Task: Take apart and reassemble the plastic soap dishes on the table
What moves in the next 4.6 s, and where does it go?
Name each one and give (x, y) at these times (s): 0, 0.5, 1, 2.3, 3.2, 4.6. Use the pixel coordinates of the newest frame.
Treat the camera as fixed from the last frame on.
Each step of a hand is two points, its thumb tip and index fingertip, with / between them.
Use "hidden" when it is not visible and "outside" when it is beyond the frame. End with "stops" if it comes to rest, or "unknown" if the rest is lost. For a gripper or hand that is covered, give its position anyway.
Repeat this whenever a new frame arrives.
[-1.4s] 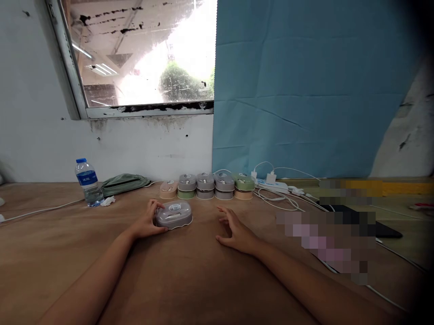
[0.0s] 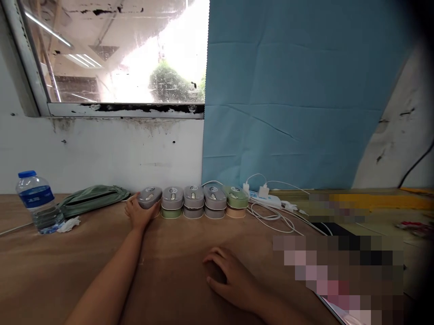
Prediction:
left hand: (156, 202)/(139, 192) (158, 209)/(145, 192) (158, 210)/(142, 193) (140, 240)/(143, 237) (154, 259)/(152, 261) (156, 239)/(155, 227)
right hand: (212, 280)/(204, 265) (212, 278)/(204, 265) (212, 278)/(204, 265) (210, 278)/(203, 267) (217, 264)/(223, 273) (215, 265)/(221, 273)

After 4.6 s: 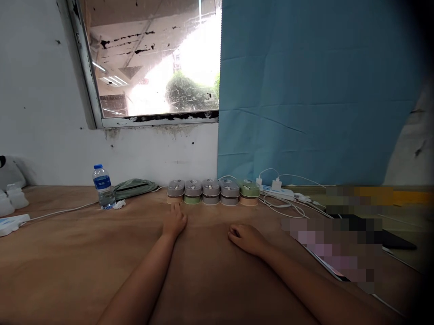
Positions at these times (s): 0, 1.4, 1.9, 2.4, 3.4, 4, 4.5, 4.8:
grey slotted soap dish insert: (176, 190) (189, 199) (212, 234) (213, 245) stops
clear soap dish lid: (176, 186) (188, 195) (212, 228) (204, 221) (189, 223) (143, 209) stops
cream soap dish base: hidden hidden (213, 238) (214, 249) stops
left hand: (184, 214)/(182, 207) (187, 207)/(178, 202) (203, 245)/(201, 223) (199, 224)/(198, 226) (187, 240)/(191, 239) (145, 217)/(146, 217) (142, 219)/(142, 220) (142, 219)/(141, 222)
right hand: (230, 233)/(235, 240) (232, 233)/(233, 233) (236, 236)/(229, 224) (231, 251)/(223, 219) (230, 249)/(220, 227) stops

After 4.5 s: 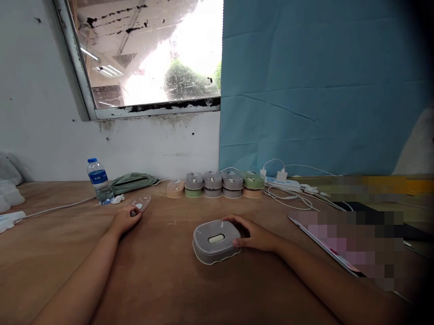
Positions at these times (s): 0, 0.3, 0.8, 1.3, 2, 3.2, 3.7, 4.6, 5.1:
grey slotted soap dish insert: (216, 242) (216, 242) (217, 242) (215, 241) (222, 228) (172, 192) (144, 177) (155, 187) (150, 190)
cream soap dish base: (216, 246) (216, 246) (216, 245) (215, 244) (222, 232) (217, 237) (211, 242) stops
left hand: (140, 214)/(140, 215) (141, 214)/(140, 217) (138, 217)/(137, 219) (138, 207)/(136, 205) (220, 242)/(213, 216) (166, 198)/(174, 195) (153, 182)/(143, 182) (161, 190)/(145, 185) (149, 207)/(139, 198)
right hand: (234, 243)/(223, 221) (234, 244)/(223, 221) (234, 244)/(223, 221) (237, 260)/(223, 216) (236, 236)/(233, 207) (231, 243)/(226, 227) (230, 261)/(224, 238) stops

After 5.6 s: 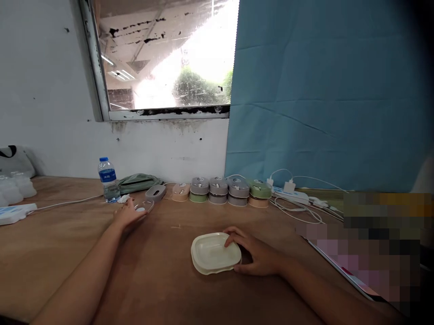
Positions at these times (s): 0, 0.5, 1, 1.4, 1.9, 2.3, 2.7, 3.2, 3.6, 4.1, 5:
cream soap dish base: (216, 253) (213, 251) (212, 239) (212, 237) (214, 240) (221, 218) (222, 216) (219, 224) (174, 201) (174, 192) (174, 195)
pink slotted soap dish insert: (180, 192) (180, 192) (180, 192) (183, 191) (176, 208) (187, 218) (231, 264) stops
clear soap dish lid: (180, 189) (180, 189) (180, 189) (183, 188) (176, 204) (187, 215) (232, 257) stops
cream soap dish base: hidden hidden hidden hidden (177, 209) (186, 221) (230, 268) stops
left hand: (146, 210)/(133, 199) (148, 211)/(135, 199) (167, 210)/(165, 201) (187, 200)/(179, 186) (180, 215)/(171, 200) (188, 233)/(181, 208) (202, 239)/(199, 216) (200, 241)/(205, 234) (180, 214)/(180, 215) (176, 201)/(178, 200) (193, 212)/(196, 211)
right hand: (238, 272)/(227, 248) (237, 267)/(227, 252) (232, 250)/(229, 245) (230, 252)/(227, 245) (232, 252)/(225, 247) (240, 227)/(235, 224) (242, 225)/(237, 223) (239, 229)/(232, 222) (237, 227)/(233, 221) (238, 230)/(233, 226) (238, 226)/(234, 228)

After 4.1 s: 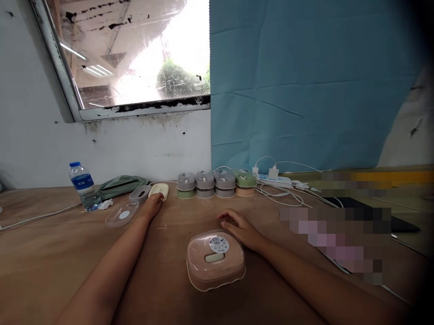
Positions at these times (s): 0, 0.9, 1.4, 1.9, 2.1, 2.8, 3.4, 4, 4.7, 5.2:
pink slotted soap dish insert: (216, 260) (216, 260) (216, 260) (216, 260) (214, 261) (212, 253) (211, 253) (211, 245) stops
clear soap dish lid: (216, 253) (216, 253) (216, 253) (216, 253) (215, 253) (207, 230) (187, 219) (173, 216) (171, 216) (119, 206)
cream soap dish base: (216, 264) (216, 264) (216, 264) (216, 264) (214, 263) (212, 255) (212, 255) (212, 249) stops
left hand: (162, 200)/(164, 198) (178, 209)/(181, 208) (219, 200)/(216, 196) (206, 213)/(203, 210) (203, 242)/(206, 234) (196, 234)/(197, 227) (171, 209)/(174, 214) (162, 207)/(158, 210) (171, 227)/(175, 227) (125, 208)/(128, 205)
right hand: (223, 222)/(218, 219) (222, 219)/(219, 221) (180, 228)/(171, 222) (216, 214)/(210, 208) (232, 217)/(229, 216) (235, 262)/(218, 213) (233, 279)/(218, 215) (227, 269)/(216, 217) (226, 264)/(216, 227) unknown

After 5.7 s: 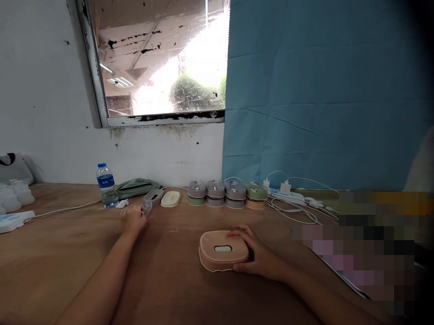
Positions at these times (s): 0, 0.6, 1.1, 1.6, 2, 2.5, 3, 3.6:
right hand: (237, 273)/(227, 237) (236, 272)/(227, 238) (238, 276)/(227, 235) (239, 277)/(229, 227) (239, 276)/(229, 227) (239, 276)/(229, 227) (237, 271)/(231, 224) (234, 266)/(232, 223)

